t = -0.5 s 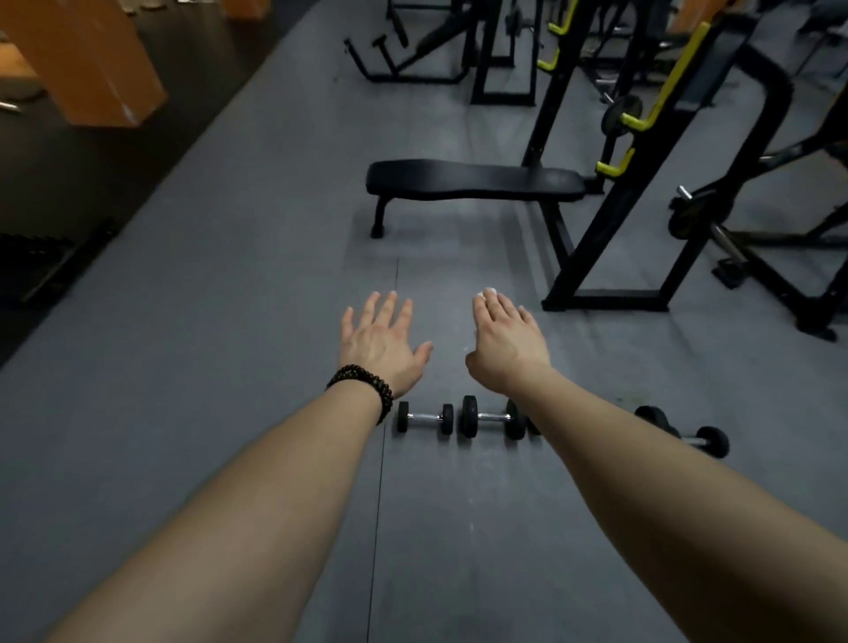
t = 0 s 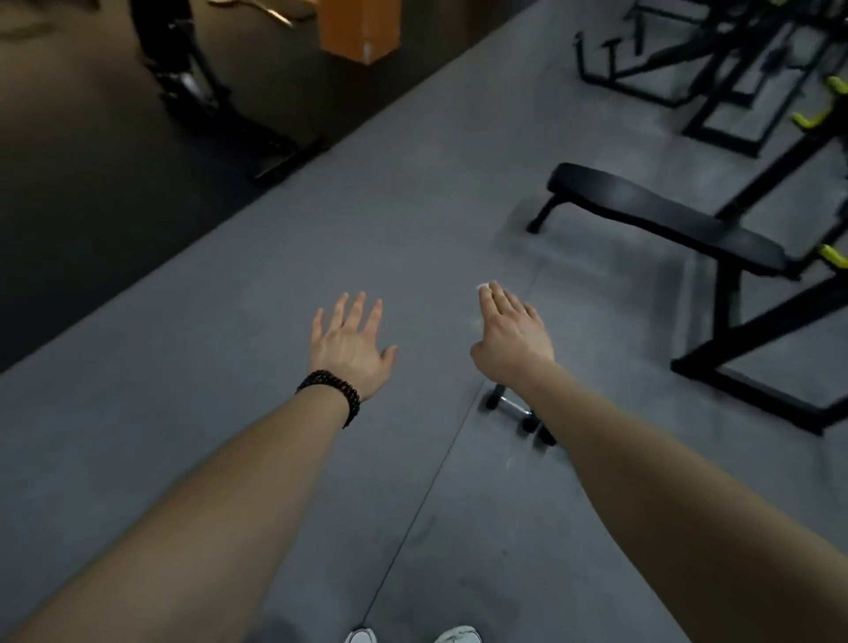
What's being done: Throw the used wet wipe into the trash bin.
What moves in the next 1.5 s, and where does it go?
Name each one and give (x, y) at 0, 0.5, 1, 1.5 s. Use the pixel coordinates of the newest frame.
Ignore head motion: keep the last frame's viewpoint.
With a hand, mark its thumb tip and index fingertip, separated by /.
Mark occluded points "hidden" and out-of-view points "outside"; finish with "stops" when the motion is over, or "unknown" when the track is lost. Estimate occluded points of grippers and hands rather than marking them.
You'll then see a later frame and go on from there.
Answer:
white wet wipe: (482, 289) (165, 377) outside outside
left hand: (394, 340)/(374, 296) (38, 494)/outside outside outside
right hand: (482, 337)/(488, 282) (188, 412)/(160, 345) outside outside

